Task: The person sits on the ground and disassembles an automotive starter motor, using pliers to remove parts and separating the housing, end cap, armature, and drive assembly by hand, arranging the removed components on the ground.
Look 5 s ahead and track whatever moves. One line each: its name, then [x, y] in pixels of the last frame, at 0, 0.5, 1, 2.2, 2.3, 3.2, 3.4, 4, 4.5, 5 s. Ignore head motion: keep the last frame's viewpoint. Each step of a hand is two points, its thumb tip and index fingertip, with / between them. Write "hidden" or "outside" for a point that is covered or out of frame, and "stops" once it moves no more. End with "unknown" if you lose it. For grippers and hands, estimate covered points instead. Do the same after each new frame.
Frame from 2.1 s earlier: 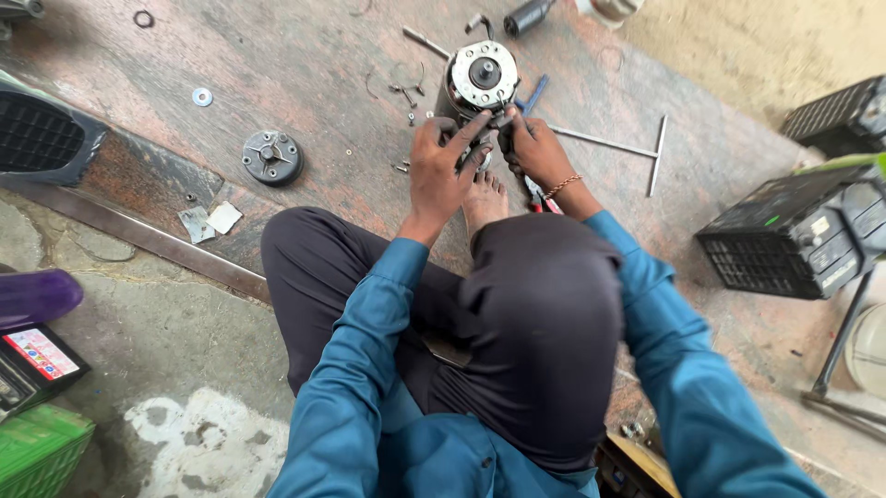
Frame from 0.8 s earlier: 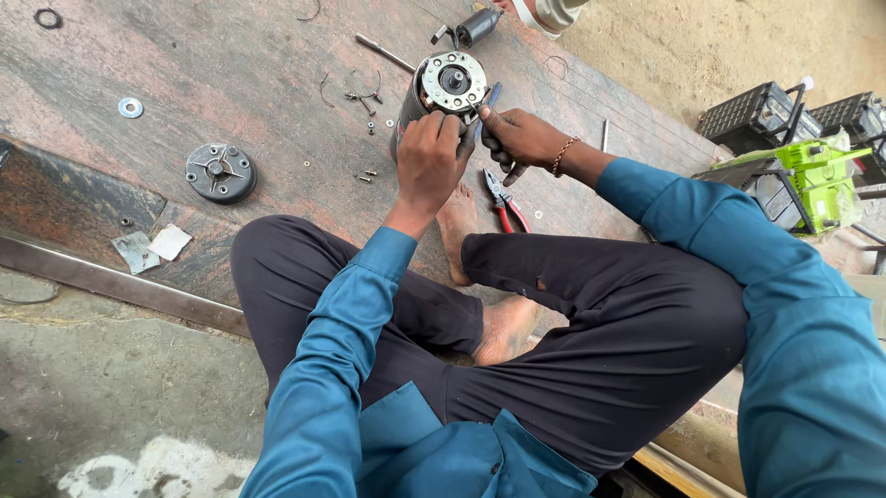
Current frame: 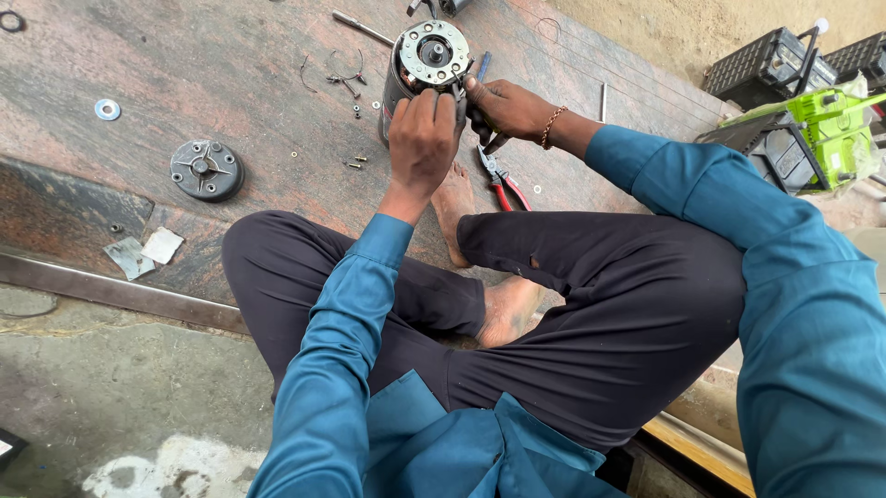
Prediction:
starter motor with silver brush plate: [425, 69] [425, 63] [419, 64] [422, 52] [424, 51] [419, 60] [417, 57] [411, 72] [402, 86] [402, 86]
small yellow screwdriver: [476, 116] [477, 111] [476, 117] [502, 114] [505, 107] [497, 95] [506, 97] [511, 94] [506, 113] [502, 128]
left hand: [456, 102]/[445, 111] [467, 96]/[441, 97] [461, 99]/[451, 92] [429, 89]/[428, 52] [434, 93]/[421, 50] [450, 92]/[402, 35] [451, 92]/[408, 36] [478, 119]/[382, 64] [374, 61]/[350, 31] [436, 192]/[381, 151]
right hand: [460, 73]/[470, 123] [463, 68]/[465, 122] [463, 78]/[455, 114] [484, 111]/[490, 122] [491, 85]/[490, 93] [462, 42]/[452, 17] [464, 24]/[452, 36] [455, 37]/[441, 32] [475, 141]/[474, 151] [482, 169]/[485, 135]

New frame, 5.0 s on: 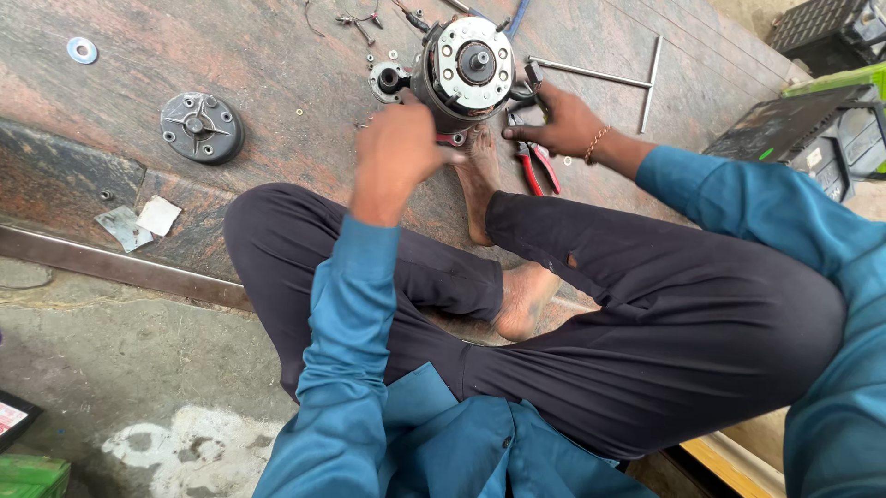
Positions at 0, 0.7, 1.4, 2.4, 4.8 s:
starter motor with silver brush plate: [458, 77] [458, 77] [431, 34] [432, 26] hidden
small yellow screwdriver: [534, 86] [519, 94] [510, 36] [504, 36] [451, 91]
left hand: [455, 158]/[396, 107] [412, 53]/outside [451, 64]/outside [429, 76]/outside unknown
right hand: [507, 133]/[513, 92] [495, 105]/[506, 72] [479, 65]/outside [458, 85]/[475, 26] [466, 57]/[456, 86]

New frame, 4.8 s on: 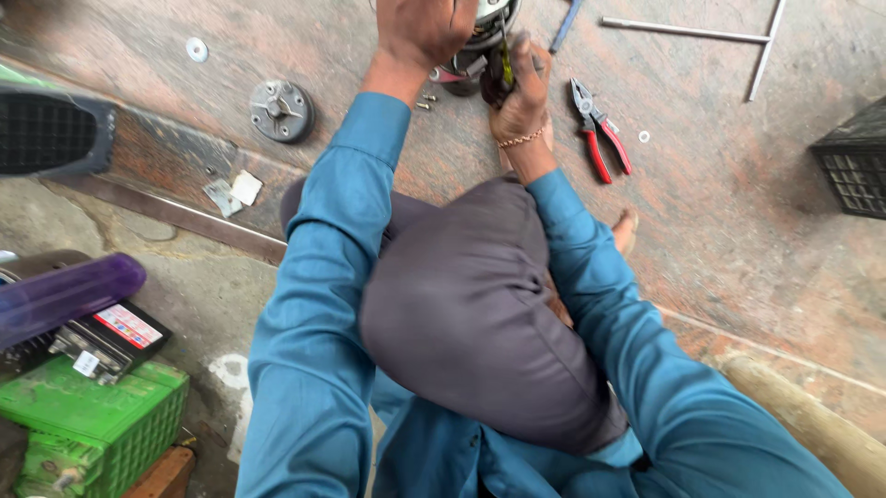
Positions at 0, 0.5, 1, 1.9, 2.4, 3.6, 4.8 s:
starter motor with silver brush plate: hidden [471, 3] outside outside outside outside outside
small yellow screwdriver: [505, 64] [512, 68] [532, 49] [549, 58] [543, 59] [582, 127] [621, 117]
right hand: [521, 26]/[512, 58] [508, 7]/[506, 64] outside/[529, 50] outside/[545, 57] outside/[532, 56] [551, 83]/[562, 130] [507, 12]/outside

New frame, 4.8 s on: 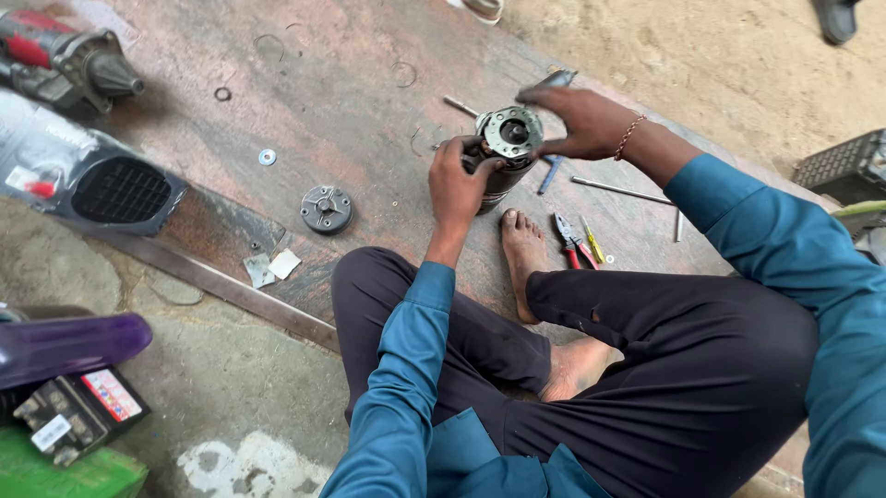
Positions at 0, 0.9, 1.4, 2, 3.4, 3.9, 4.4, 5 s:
starter motor with silver brush plate: [504, 148] [507, 145] [507, 147] [516, 159] stops
left hand: [500, 159]/[476, 140] [505, 166]/[488, 139] [510, 170]/[487, 140] [522, 184]/[500, 157] [524, 193]/[491, 163] [534, 195]/[492, 162] [532, 199]/[494, 169] [520, 196]/[491, 153]
right hand: [521, 158]/[508, 93] [517, 172]/[508, 100] [528, 163]/[505, 109] [542, 174]/[532, 143] [547, 191]/[516, 122] [550, 202]/[511, 127] [549, 203]/[511, 128] [540, 210]/[528, 135]

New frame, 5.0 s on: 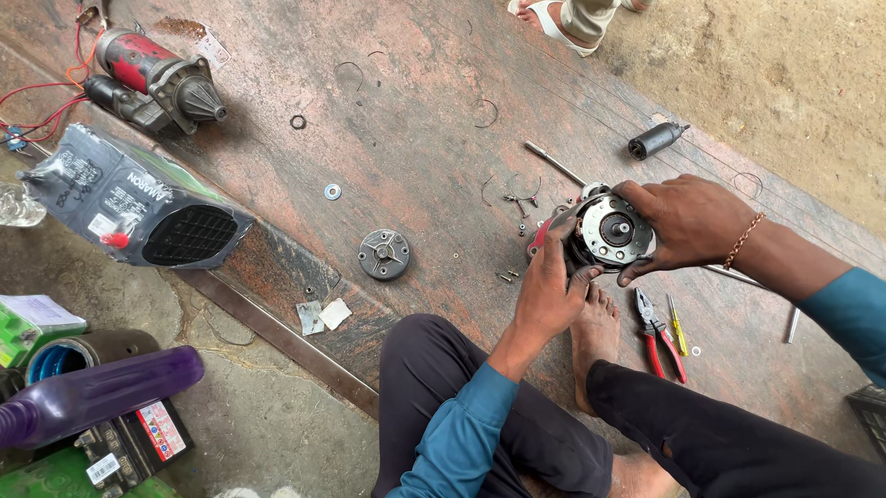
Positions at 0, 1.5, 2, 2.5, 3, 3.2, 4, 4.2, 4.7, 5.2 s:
left hand: [599, 269]/[572, 218] [544, 295]/[539, 263] [557, 316]/[544, 257] [568, 303]/[552, 245] [573, 326]/[548, 246] [572, 322]/[549, 246] [574, 318]/[547, 241] [574, 318]/[547, 242] [577, 314]/[537, 242] [392, 188]/[413, 180]
right hand: [620, 287]/[617, 198] [628, 290]/[663, 209] [632, 289]/[658, 207] [626, 287]/[659, 213] [627, 289]/[654, 209] [627, 290]/[655, 210] [621, 287]/[648, 210] [622, 286]/[649, 209] [646, 293]/[650, 184] [580, 375]/[542, 323]

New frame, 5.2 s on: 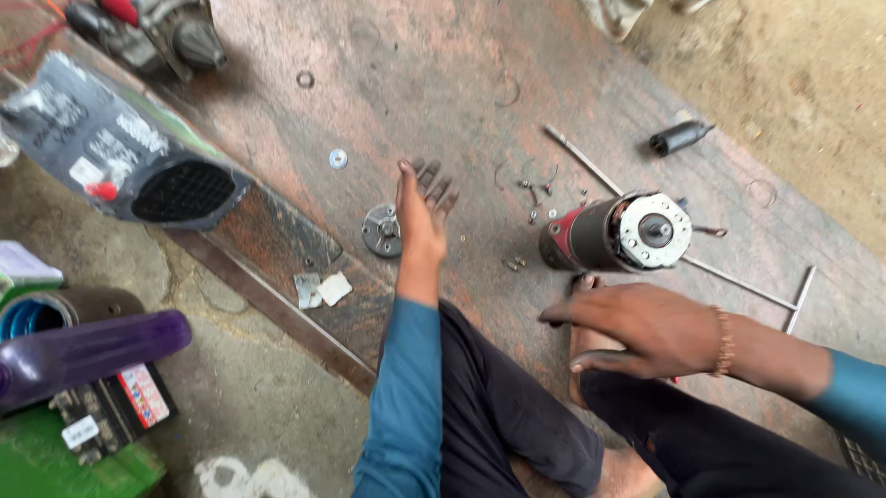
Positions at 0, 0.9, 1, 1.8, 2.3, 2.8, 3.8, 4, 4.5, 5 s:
starter motor with silver brush plate: [619, 232] [619, 232] [619, 232] [621, 241] [620, 243] [623, 267] [647, 265] stops
small black rubber piece: hidden [504, 242] [510, 250] [567, 214] [564, 216] [560, 289] [596, 235] [596, 237] [588, 230] [584, 221]
left hand: [400, 162]/[422, 155] [501, 253]/[502, 238] [509, 272]/[502, 245] [570, 220]/[578, 196] [560, 219]/[573, 208] [551, 298]/[557, 283] [594, 241]/[591, 220] [592, 244]/[595, 220] [583, 239]/[578, 232] [580, 231]/[575, 218]
right hand: [582, 371]/[548, 316] [541, 320]/[537, 313] [541, 319]/[536, 313] [634, 309]/[682, 265] [613, 301]/[665, 246] [693, 314]/[627, 236] [733, 291]/[651, 234] [730, 289]/[650, 232] [732, 294]/[653, 236] [727, 275]/[664, 231]

